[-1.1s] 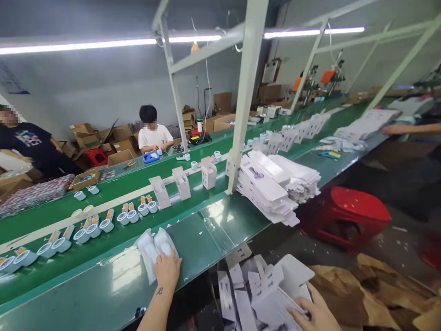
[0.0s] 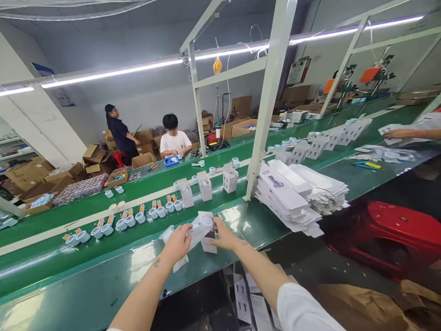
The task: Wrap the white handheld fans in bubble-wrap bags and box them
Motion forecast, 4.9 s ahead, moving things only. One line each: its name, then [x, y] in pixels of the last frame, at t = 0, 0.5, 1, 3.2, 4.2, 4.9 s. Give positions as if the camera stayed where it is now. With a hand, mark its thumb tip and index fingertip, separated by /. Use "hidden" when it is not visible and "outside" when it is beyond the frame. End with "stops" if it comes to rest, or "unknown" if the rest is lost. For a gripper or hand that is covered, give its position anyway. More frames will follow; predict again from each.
bubble-wrapped handheld fan: [198, 229] [207, 221] [213, 215] stops
bubble-wrapped handheld fan: [171, 243] [171, 243] [176, 244] [169, 229] [170, 230] hidden
white product box: [209, 234] [211, 231] [212, 215] stops
white product box: hidden hidden hidden [187, 230] [182, 222] [183, 225]
left hand: [188, 236]/[193, 227] [207, 241]/[213, 234] [183, 250]/[171, 246] [159, 218]/[157, 224] [165, 214]/[164, 218] [189, 229]/[191, 226]
right hand: [211, 243]/[210, 224] [217, 243]/[214, 226] [215, 224]/[214, 207] [191, 224]/[185, 233] [184, 239]/[185, 223] [187, 238]/[187, 223]

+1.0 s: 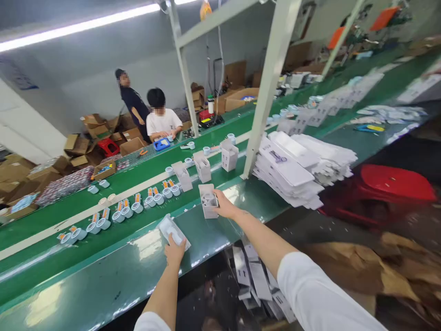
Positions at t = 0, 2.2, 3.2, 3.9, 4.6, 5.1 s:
bubble-wrapped handheld fan: [174, 234] [163, 223] [163, 225] hidden hidden hidden
white product box: hidden [183, 220] [176, 213] [178, 216] stops
left hand: [181, 239]/[168, 236] [149, 214]/[149, 219] [155, 209]/[155, 213] [185, 220]/[187, 216] [177, 234]/[184, 222] [177, 228]/[180, 225]
right hand: [212, 210]/[210, 192] [186, 213]/[181, 223] [181, 230]/[180, 213] [183, 229]/[183, 213] [187, 228]/[183, 211] [185, 230]/[178, 213]

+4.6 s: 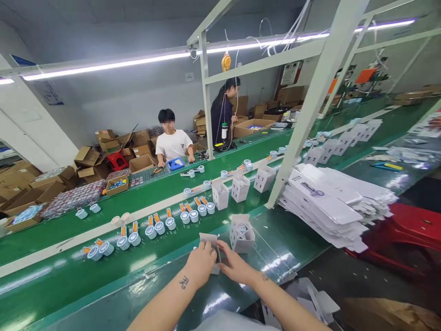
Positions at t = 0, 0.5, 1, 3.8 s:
white product box: [242, 235] [242, 235] [240, 234] [82, 259]
white product box: [210, 252] [208, 250] [209, 252] [56, 265]
left hand: [208, 272]/[215, 256] [210, 264]/[212, 260] [210, 266]/[213, 263] [38, 267]/[39, 272]
right hand: [220, 265]/[214, 242] [219, 268]/[209, 244] [247, 241]/[246, 218] unknown

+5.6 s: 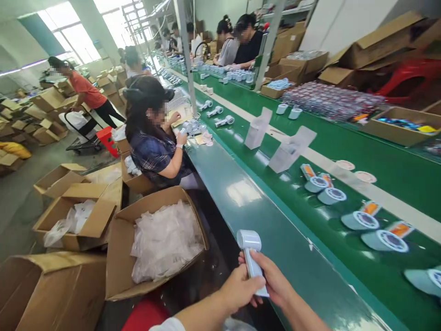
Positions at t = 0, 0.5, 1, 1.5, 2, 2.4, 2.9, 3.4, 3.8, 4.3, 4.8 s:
pale blue-white handheld fan: [253, 259] [220, 255] [196, 251] [198, 244] [238, 289] outside outside outside outside outside outside
bubble-wrap bag: hidden hidden [168, 221] [191, 220] [217, 274] [273, 271] [291, 317] [306, 299] [293, 297] [273, 292] [248, 294]
left hand: [265, 279]/[263, 283] [167, 229]/[164, 228] [173, 221]/[174, 225] [190, 228]/[187, 214] [226, 265]/[222, 261] [260, 266]/[254, 250] [287, 323]/[281, 328] [266, 329]/outside [249, 277]/[249, 283] [245, 308]/[247, 317] [250, 317]/[253, 328]

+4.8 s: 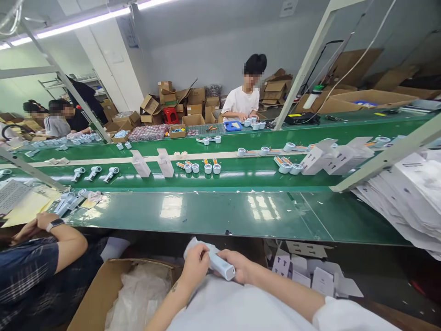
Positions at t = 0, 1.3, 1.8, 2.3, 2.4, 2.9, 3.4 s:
pale blue-white handheld fan: [215, 261] hidden hidden [320, 233] [307, 217] [268, 197] [290, 198]
bubble-wrap bag: [198, 249] hidden hidden [320, 233] [307, 217] [268, 197] [290, 198]
white product box: hidden hidden [354, 273] outside [404, 230] [281, 206] [291, 207]
right hand: [215, 256]/[216, 255] [349, 267]/[350, 269] [335, 269]/[339, 268] outside [421, 251]/[398, 223] [284, 215]/[281, 204] [287, 216]/[282, 203]

